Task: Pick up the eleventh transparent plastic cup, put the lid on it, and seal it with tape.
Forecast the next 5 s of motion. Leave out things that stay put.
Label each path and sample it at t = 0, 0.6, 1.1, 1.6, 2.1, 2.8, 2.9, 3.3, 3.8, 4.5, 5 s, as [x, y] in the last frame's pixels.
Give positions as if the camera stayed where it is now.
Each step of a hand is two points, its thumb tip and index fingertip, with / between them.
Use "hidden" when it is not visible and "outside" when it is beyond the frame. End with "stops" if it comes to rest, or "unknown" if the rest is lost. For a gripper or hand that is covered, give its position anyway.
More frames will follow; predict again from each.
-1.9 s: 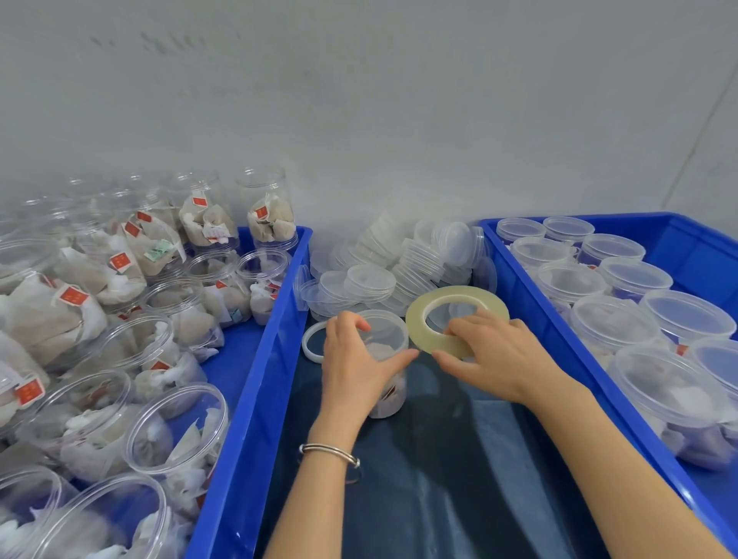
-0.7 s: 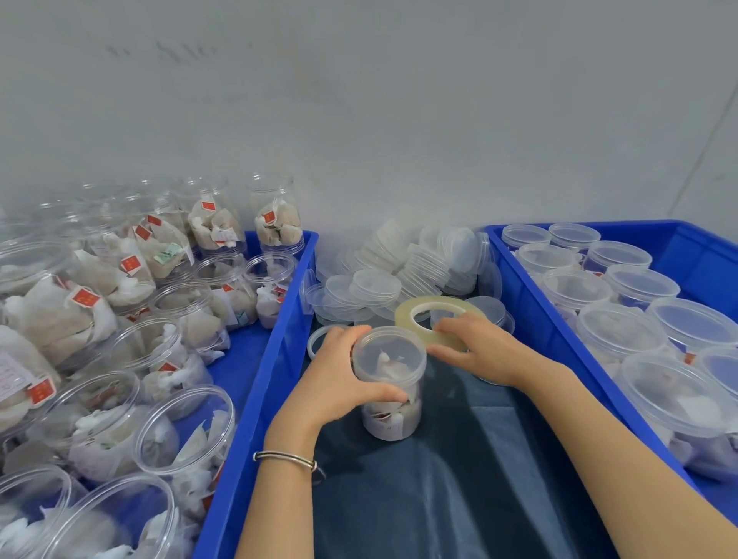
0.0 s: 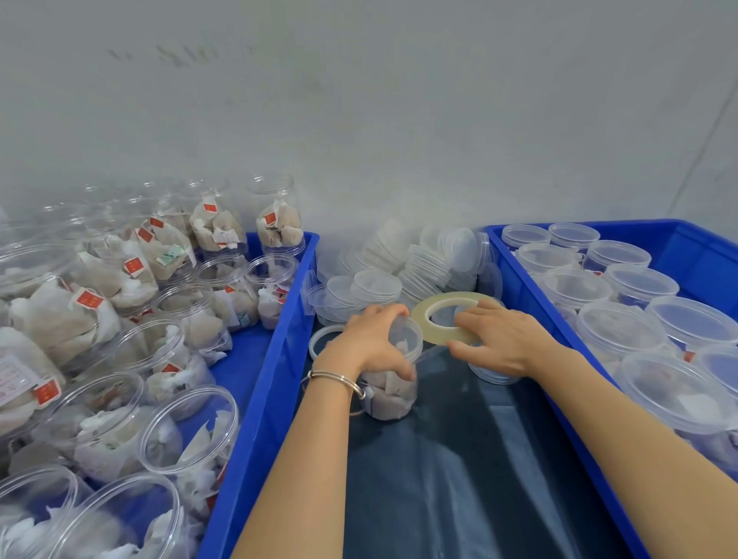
clear plastic cup with tea bags: [390, 371] [394, 378] [396, 384] [396, 374] [392, 360] [606, 285] [627, 286] [615, 293] [643, 315] [616, 334] [624, 346]
roll of yellowish clear tape: [457, 318] [449, 320] [457, 316] [482, 327] [486, 362] [459, 367] stops
left hand: [412, 377]/[411, 314] [441, 354]/[416, 324] [431, 344]/[411, 318] [430, 338]/[412, 317] [418, 320]/[405, 312] [626, 275]/[618, 242] [657, 273]/[648, 242] [647, 277]/[645, 231] [646, 319]/[638, 282] [609, 353]/[606, 318] [309, 301]/[303, 274]
right hand: [448, 339]/[471, 342] [439, 334]/[463, 344] [437, 339]/[463, 338] [443, 351]/[476, 365] [449, 377]/[474, 389] [542, 321]/[549, 267] [568, 316]/[571, 284] [577, 300]/[595, 267] [613, 332]/[621, 321] [599, 357]/[629, 298] [324, 315]/[321, 286]

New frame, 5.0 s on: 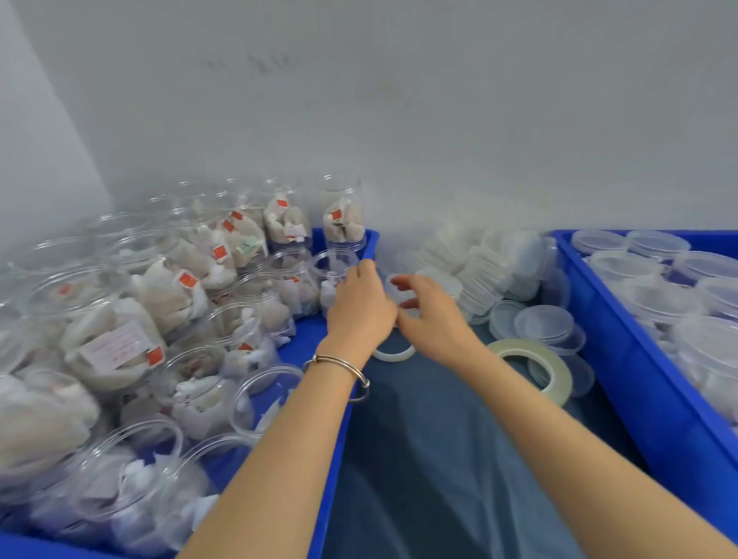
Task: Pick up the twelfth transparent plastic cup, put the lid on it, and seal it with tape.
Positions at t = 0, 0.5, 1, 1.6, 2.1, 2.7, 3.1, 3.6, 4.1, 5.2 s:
clear plastic cup with tea bags: [272, 413] [272, 413] [281, 372] [486, 408] [481, 391] [480, 390] [479, 394] [483, 411] [491, 407] [484, 394]
round translucent plastic lid: [544, 323] [544, 323] [544, 323] [544, 323] [541, 322] [522, 317] [481, 367] [484, 380] [488, 374] [485, 362]
left hand: [378, 294]/[372, 268] [279, 349]/[284, 342] [301, 311]/[317, 321] [472, 348]/[491, 351] [520, 415]/[463, 342] [516, 412]/[467, 346] [509, 393]/[486, 354] [504, 426]/[477, 363] [486, 395]/[482, 346] [519, 417]/[497, 355]
right hand: [392, 308]/[389, 281] [297, 350]/[299, 350] [297, 304]/[336, 342] [539, 340]/[550, 306] [539, 337]/[564, 324] [502, 331]/[523, 299] [459, 397]/[463, 321] [461, 395]/[427, 365] [446, 395]/[445, 353] [447, 373]/[450, 327]

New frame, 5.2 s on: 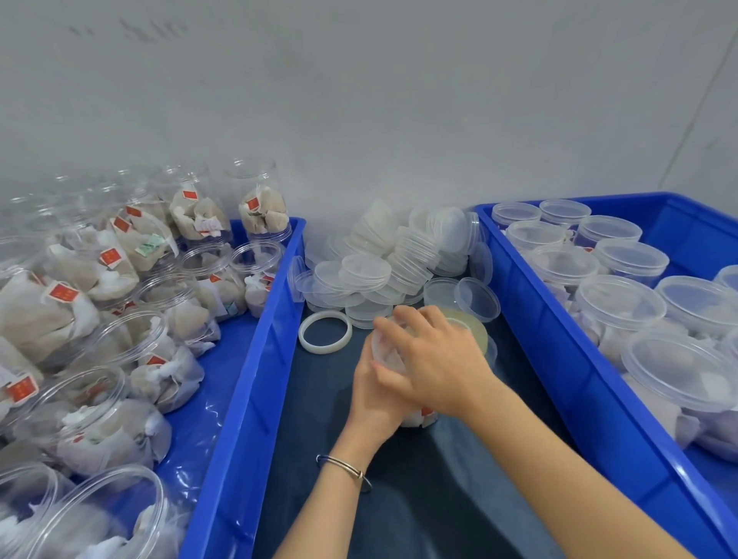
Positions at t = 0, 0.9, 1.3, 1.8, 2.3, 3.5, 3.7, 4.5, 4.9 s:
roll of yellowish clear tape: [452, 338] [457, 289] [454, 277] [450, 288] [452, 290] [523, 352] [524, 362] [515, 351] [523, 346]
round translucent plastic lid: [407, 343] [418, 348] [418, 348] [418, 348] [418, 348] [418, 348] [418, 348] [417, 348] [425, 345]
left hand: [446, 392]/[422, 334] [404, 298]/[380, 263] [434, 267]/[427, 235] [399, 261]/[402, 258] [405, 272]/[411, 280] [382, 379]/[382, 390] [383, 397]/[383, 409] [387, 378]/[385, 384] [401, 373]/[396, 346]
right hand: [370, 360]/[372, 313] [448, 301]/[450, 300] [427, 289]/[438, 288] [426, 314]/[435, 297] [430, 312]/[440, 299] [472, 380]/[455, 317] [469, 387]/[454, 331] [464, 367]/[455, 343] [466, 368]/[461, 348]

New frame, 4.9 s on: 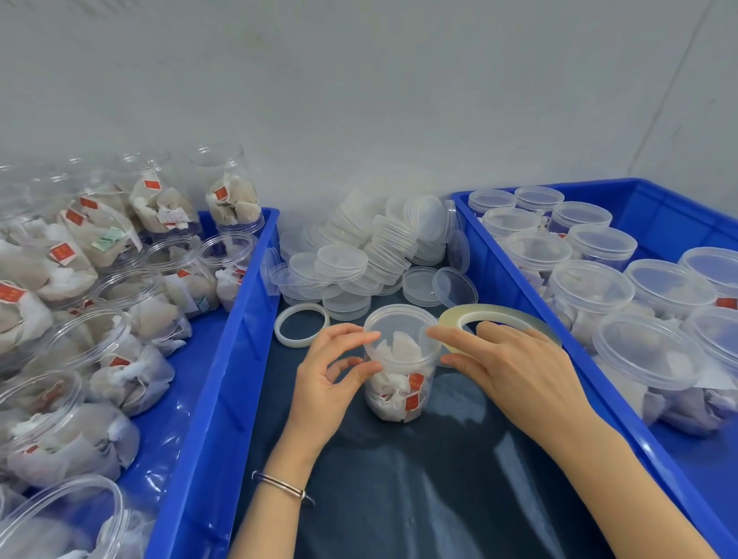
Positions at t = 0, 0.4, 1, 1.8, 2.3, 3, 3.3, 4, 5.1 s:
roll of yellowish clear tape: [498, 333] [485, 336] [470, 317] [410, 299] [432, 313] [454, 287] [411, 297] [425, 296] [428, 299]
clear plastic cup with tea bags: [400, 364] [394, 364] [349, 361] [363, 372] [357, 364] [359, 368] [368, 380] [368, 365] [368, 362]
round translucent plastic lid: [401, 335] [393, 335] [340, 331] [361, 346] [350, 334] [354, 338] [365, 352] [365, 332] [368, 329]
left hand: [377, 365]/[372, 337] [428, 387]/[389, 344] [372, 376]/[318, 344] [372, 399]/[344, 322] [410, 356]/[337, 302] [386, 380]/[347, 309] [386, 406]/[372, 319] [413, 341]/[379, 304] [403, 322]/[383, 310]
right hand: [442, 356]/[438, 337] [430, 356]/[422, 323] [458, 340]/[477, 349] [398, 318]/[420, 326] [409, 339]/[412, 337] [435, 310]/[451, 313] [396, 322]/[407, 320] [409, 321]/[417, 322] [404, 322]/[410, 316]

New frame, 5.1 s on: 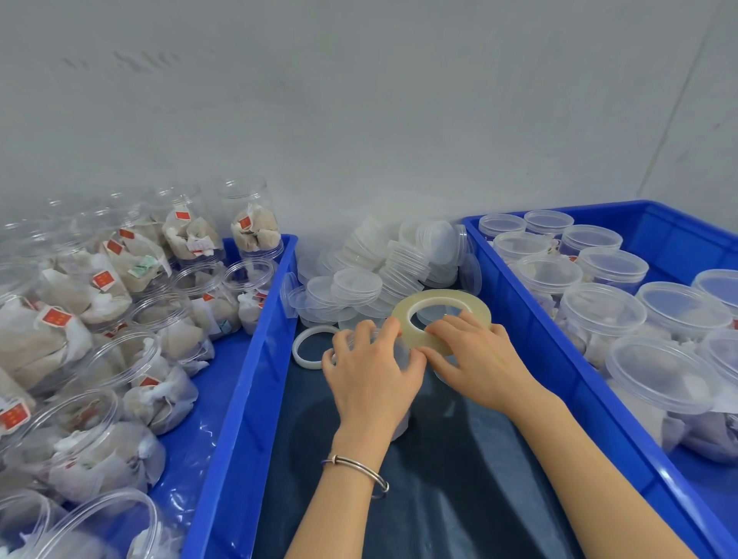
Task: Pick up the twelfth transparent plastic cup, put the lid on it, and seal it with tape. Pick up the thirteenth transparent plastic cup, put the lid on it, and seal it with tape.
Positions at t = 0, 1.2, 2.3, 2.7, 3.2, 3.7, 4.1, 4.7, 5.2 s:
roll of yellowish clear tape: [441, 322] [438, 384] stops
clear plastic cup with tea bags: [384, 384] [372, 328] [613, 266] [581, 294] hidden hidden hidden hidden hidden
clear plastic cup with tea bags: [86, 446] [86, 446] [86, 446] [86, 446] [86, 446] [89, 448] [91, 449] [258, 295] [362, 416]
round translucent plastic lid: [383, 352] [355, 307] [626, 234] [584, 270] hidden hidden hidden hidden hidden
left hand: [417, 345]/[397, 333] [389, 307]/[369, 283] [632, 260]/[625, 221] [591, 294]/[583, 286] [393, 283]/[397, 266] [137, 404]/[155, 373] [92, 454]/[95, 445] [268, 314]/[289, 317] [405, 420]/[335, 356]
right hand: [418, 345]/[424, 338] [411, 376]/[425, 317] [591, 272]/[607, 273] [577, 306]/[606, 274] [475, 285]/[481, 230] [197, 372]/[168, 357] [163, 422]/[116, 383] [240, 371]/[292, 252] [411, 381]/[404, 339]

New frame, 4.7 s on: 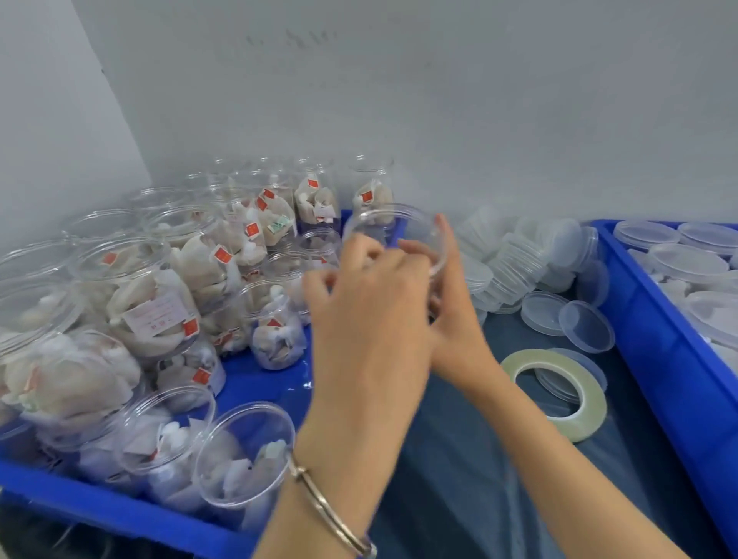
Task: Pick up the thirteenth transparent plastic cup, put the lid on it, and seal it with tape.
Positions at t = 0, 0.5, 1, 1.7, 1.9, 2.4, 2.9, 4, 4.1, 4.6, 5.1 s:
roll of yellowish clear tape: [551, 393] [551, 393] [551, 393] [551, 393] [551, 393] [551, 393] [551, 393] [551, 393] [551, 393] [570, 421] [563, 411]
clear plastic cup with tea bags: [394, 263] [464, 399] [467, 392] [472, 363] [472, 363] [479, 357] [479, 359] [476, 362] [481, 360] stops
round translucent plastic lid: [571, 373] [571, 373] [571, 373] [538, 382] [541, 312] [479, 325] [479, 329] [477, 327] [483, 333] [488, 330] [488, 330]
left hand: [422, 280]/[441, 286] [518, 414]/[451, 336] [506, 405]/[455, 334] [507, 370]/[461, 318] [500, 370]/[457, 319] [498, 368]/[474, 307] [501, 377]/[471, 311] [508, 373]/[484, 334] [514, 376]/[455, 306] [558, 374]/[537, 329] [545, 381]/[549, 344]
right hand: [379, 327]/[438, 226] [526, 378]/[523, 334] [566, 360]/[593, 357] [507, 404]/[523, 356] [509, 306]/[529, 276] [455, 336]/[446, 289] [456, 340]/[448, 306] [463, 335]/[455, 304] [513, 383]/[505, 347] [563, 442]/[580, 446] [568, 454]/[554, 415]

